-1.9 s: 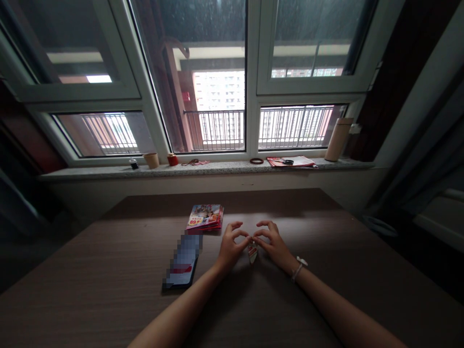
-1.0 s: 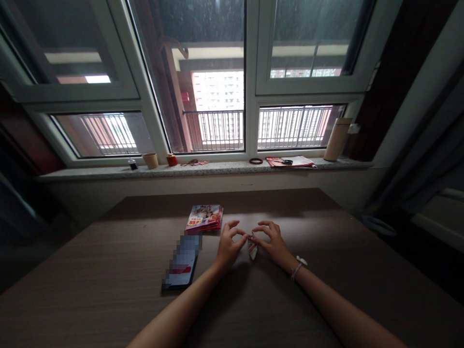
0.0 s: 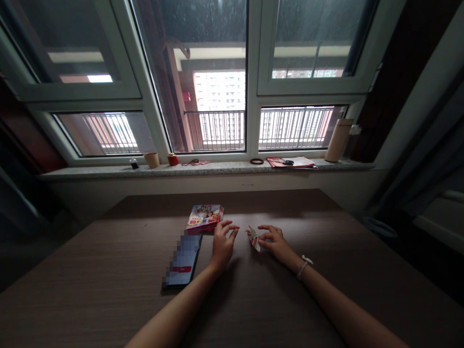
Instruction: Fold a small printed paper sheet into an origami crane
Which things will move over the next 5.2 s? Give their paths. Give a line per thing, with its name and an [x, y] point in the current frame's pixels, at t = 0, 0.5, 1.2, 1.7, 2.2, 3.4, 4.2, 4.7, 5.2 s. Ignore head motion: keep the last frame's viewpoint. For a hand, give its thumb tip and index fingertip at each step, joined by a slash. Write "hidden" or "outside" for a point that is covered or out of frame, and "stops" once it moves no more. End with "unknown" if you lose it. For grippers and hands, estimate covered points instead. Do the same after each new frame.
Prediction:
left hand: [236, 229]/[239, 229] [244, 236]/[246, 234] [248, 238]/[246, 243] [249, 239]/[248, 242] [249, 239]/[248, 243] [248, 239]/[247, 243] [246, 236]/[246, 240] [250, 246]/[249, 232] [247, 247]/[247, 236]
right hand: [259, 241]/[258, 244] [260, 244]/[260, 246] [255, 239]/[256, 244] [253, 241]/[255, 243] [254, 243]/[257, 246] [259, 242]/[263, 244] [259, 238]/[261, 242] [259, 241]/[262, 244] [259, 242]/[257, 231]

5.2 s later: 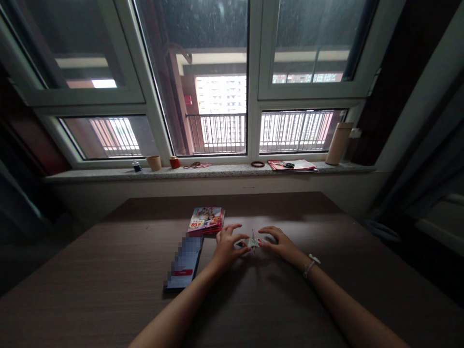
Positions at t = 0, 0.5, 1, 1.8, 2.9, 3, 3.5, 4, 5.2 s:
printed paper origami crane: [253, 243] [254, 244] [256, 239] [283, 227] [299, 225] [299, 225] [306, 225] [304, 229] [304, 229]
left hand: [248, 250]/[249, 239] [248, 250]/[249, 239] [250, 244]/[252, 235] [278, 230]/[279, 222] [291, 228]/[293, 223] [291, 229]/[292, 224] [286, 232]/[288, 226] [254, 234]/[255, 228] [217, 233]/[218, 231]
right hand: [261, 245]/[258, 234] [261, 247]/[260, 244] [262, 242]/[261, 241] [290, 230]/[288, 229] [304, 229]/[308, 232] [304, 230]/[308, 231] [302, 226]/[303, 227] [265, 229]/[262, 228] [221, 232]/[217, 234]

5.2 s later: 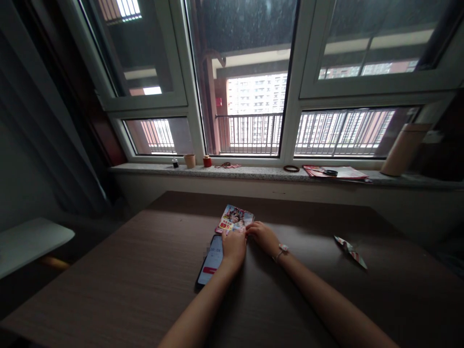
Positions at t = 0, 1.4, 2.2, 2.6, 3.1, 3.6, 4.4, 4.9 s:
colorful printed paper sheet: [236, 220] [276, 234] [280, 246] [283, 255] [282, 252] [284, 254] stops
left hand: [245, 234]/[245, 233] [283, 252]/[284, 250] [284, 259]/[281, 257] [278, 259]/[282, 252] [282, 261]/[280, 245] [282, 260]/[276, 243] [284, 264]/[275, 243] [287, 274]/[283, 251]
right hand: [248, 234]/[244, 236] [292, 247]/[287, 247] [294, 256]/[286, 249] [293, 256]/[288, 255] [286, 261]/[281, 244] [289, 260]/[290, 244] [292, 264]/[295, 244] [292, 276]/[287, 263]

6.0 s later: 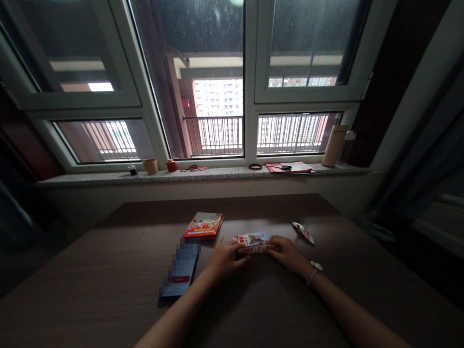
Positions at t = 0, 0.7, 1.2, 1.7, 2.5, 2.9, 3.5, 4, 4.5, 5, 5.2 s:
left hand: [248, 258]/[248, 248] [246, 253]/[249, 251] [244, 251]/[248, 249] [244, 248]/[247, 247] stops
right hand: [266, 249]/[265, 251] [266, 244]/[263, 241] stops

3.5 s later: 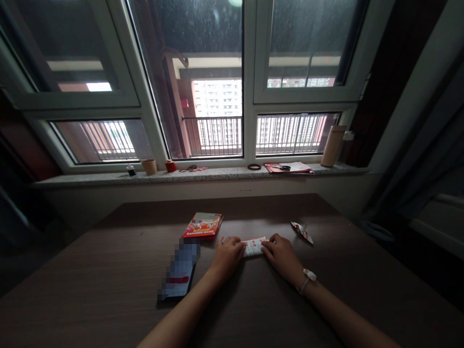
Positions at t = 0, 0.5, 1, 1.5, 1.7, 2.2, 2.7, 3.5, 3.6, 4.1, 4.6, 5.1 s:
left hand: [243, 247]/[246, 247] [244, 248]/[246, 247] [244, 247]/[247, 247] [244, 248]/[247, 247] [244, 248]/[247, 247] [244, 251]/[248, 247] [246, 253]/[248, 247] [252, 256]/[246, 249] stops
right hand: [263, 248]/[261, 244] [264, 247]/[261, 244] [264, 248]/[261, 244] [264, 248]/[262, 244] [264, 248]/[262, 244] [264, 249]/[261, 245] [262, 251]/[262, 247] [259, 250]/[264, 245] [258, 251]/[264, 245] [259, 254]/[265, 243] [268, 252]/[261, 241] [276, 251]/[262, 240]

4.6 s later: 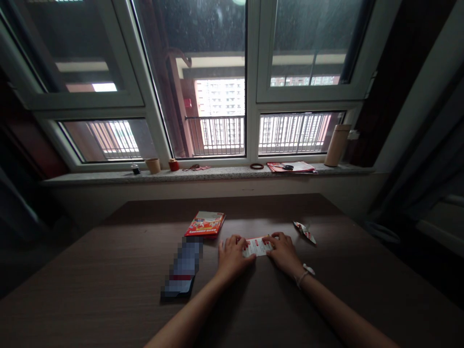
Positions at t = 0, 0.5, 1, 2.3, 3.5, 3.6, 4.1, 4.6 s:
left hand: [253, 256]/[248, 247] [252, 255]/[247, 247] [253, 256]/[248, 247] [255, 260]/[258, 250] [253, 255]/[255, 246] stops
right hand: [270, 252]/[263, 240] [278, 250]/[265, 239] [281, 249]/[267, 240] [266, 245]/[264, 240] [266, 261]/[261, 244] [266, 263]/[261, 244] [267, 265]/[263, 245] [267, 261]/[266, 262]

